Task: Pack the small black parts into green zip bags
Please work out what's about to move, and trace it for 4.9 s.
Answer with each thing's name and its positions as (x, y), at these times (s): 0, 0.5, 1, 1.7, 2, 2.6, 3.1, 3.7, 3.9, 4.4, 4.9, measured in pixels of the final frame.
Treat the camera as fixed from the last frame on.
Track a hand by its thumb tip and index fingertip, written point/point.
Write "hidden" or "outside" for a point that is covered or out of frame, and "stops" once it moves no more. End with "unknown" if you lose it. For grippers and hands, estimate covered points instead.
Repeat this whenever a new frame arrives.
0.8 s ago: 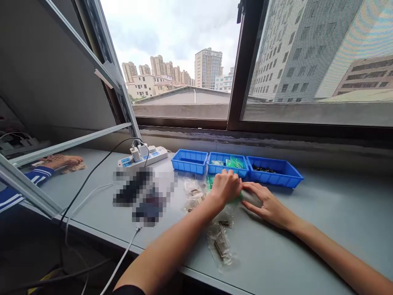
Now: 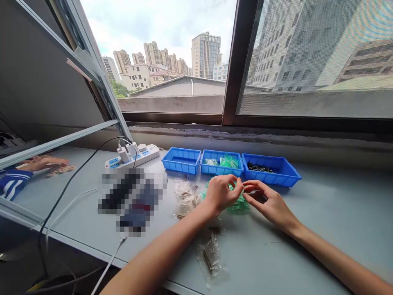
green zip bag: (236, 191) (233, 188) (235, 179) (244, 180) (241, 181) (248, 175) (242, 172) (205, 148) (211, 158) stops
left hand: (239, 180)/(240, 189) (234, 180)/(233, 187) (230, 182)/(227, 170) (232, 182)/(236, 183) (230, 183)/(236, 183) (238, 181)/(240, 179) (235, 169)/(229, 175) (196, 152)/(198, 145) (202, 155)/(204, 146) (212, 161)/(210, 165) (206, 159)/(198, 153)
right hand: (241, 193)/(241, 186) (241, 194)/(237, 184) (240, 187)/(235, 182) (254, 182)/(246, 180) (247, 184)/(243, 182) (260, 183)/(252, 190) (261, 178)/(254, 171) (242, 193)/(234, 186) (241, 195)/(233, 188) (240, 196)/(233, 190) (241, 196)/(234, 191)

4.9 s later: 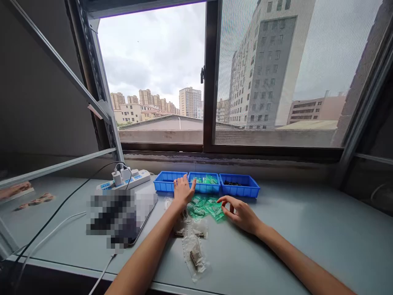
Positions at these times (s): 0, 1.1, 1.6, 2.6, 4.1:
green zip bag: (211, 206) (211, 206) (218, 204) (224, 193) (195, 173)
left hand: (194, 180)/(187, 176) (198, 181)/(194, 172) (221, 210)/(218, 201) (222, 195)/(222, 190) (193, 175)/(192, 175)
right hand: (222, 207)/(218, 205) (221, 208)/(217, 205) (223, 204)/(221, 199) (227, 194)/(228, 195) (228, 199)/(222, 196)

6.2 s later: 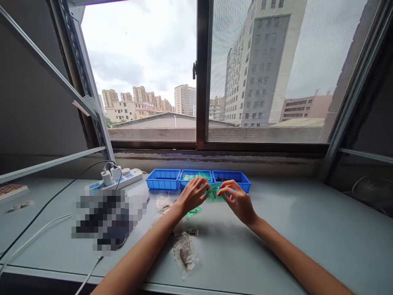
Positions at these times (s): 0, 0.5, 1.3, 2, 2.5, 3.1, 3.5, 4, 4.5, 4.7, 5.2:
green zip bag: (214, 193) (216, 186) (187, 173) (190, 177) hidden hidden hidden hidden hidden hidden hidden
green zip bag: (190, 201) (190, 201) (190, 201) (190, 201) (190, 201) (190, 201) (198, 196) (216, 192) (219, 193) (212, 183) (188, 174)
left hand: (204, 190)/(207, 190) (213, 191)/(209, 189) (184, 175)/(184, 178) (184, 176)/(184, 174) (197, 184)/(195, 184) (201, 197)/(193, 197) (198, 197)/(198, 199) (211, 187)/(212, 188) (214, 191)/(216, 190) (209, 181)/(207, 184) (182, 174)/(184, 178)
right hand: (222, 190)/(218, 197) (219, 190)/(217, 181) (217, 198)/(211, 190) (216, 200)/(211, 193) (216, 201)/(210, 195) (215, 202)/(210, 198) (215, 202)/(210, 197) (214, 197)/(214, 189) (222, 189)/(220, 193) (218, 192)/(216, 183) (216, 199)/(210, 194)

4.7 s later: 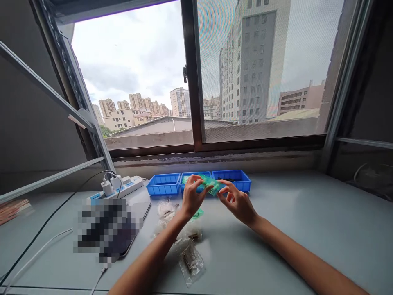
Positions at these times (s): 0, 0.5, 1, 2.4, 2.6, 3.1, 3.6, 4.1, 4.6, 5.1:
green zip bag: (211, 185) (188, 177) (190, 179) hidden hidden hidden hidden hidden hidden hidden
green zip bag: (196, 214) (196, 214) (196, 214) (196, 214) (195, 212) (206, 206) (214, 198) (217, 188) (197, 172) (201, 175)
left hand: (208, 183)/(207, 186) (182, 178)/(184, 182) (182, 181)/(182, 183) (203, 213)/(197, 199) (205, 212)/(196, 203) (212, 208)/(211, 194) (216, 194)/(210, 182) (209, 192)/(212, 187) (195, 175)/(193, 175) (196, 175)/(195, 171)
right hand: (218, 193)/(215, 184) (217, 201)/(211, 196) (216, 204)/(211, 200) (215, 205)/(210, 203) (215, 204)/(211, 202) (213, 205)/(210, 194) (212, 199)/(212, 189) (221, 188)/(219, 194) (225, 188)/(222, 188) (226, 189)/(223, 189)

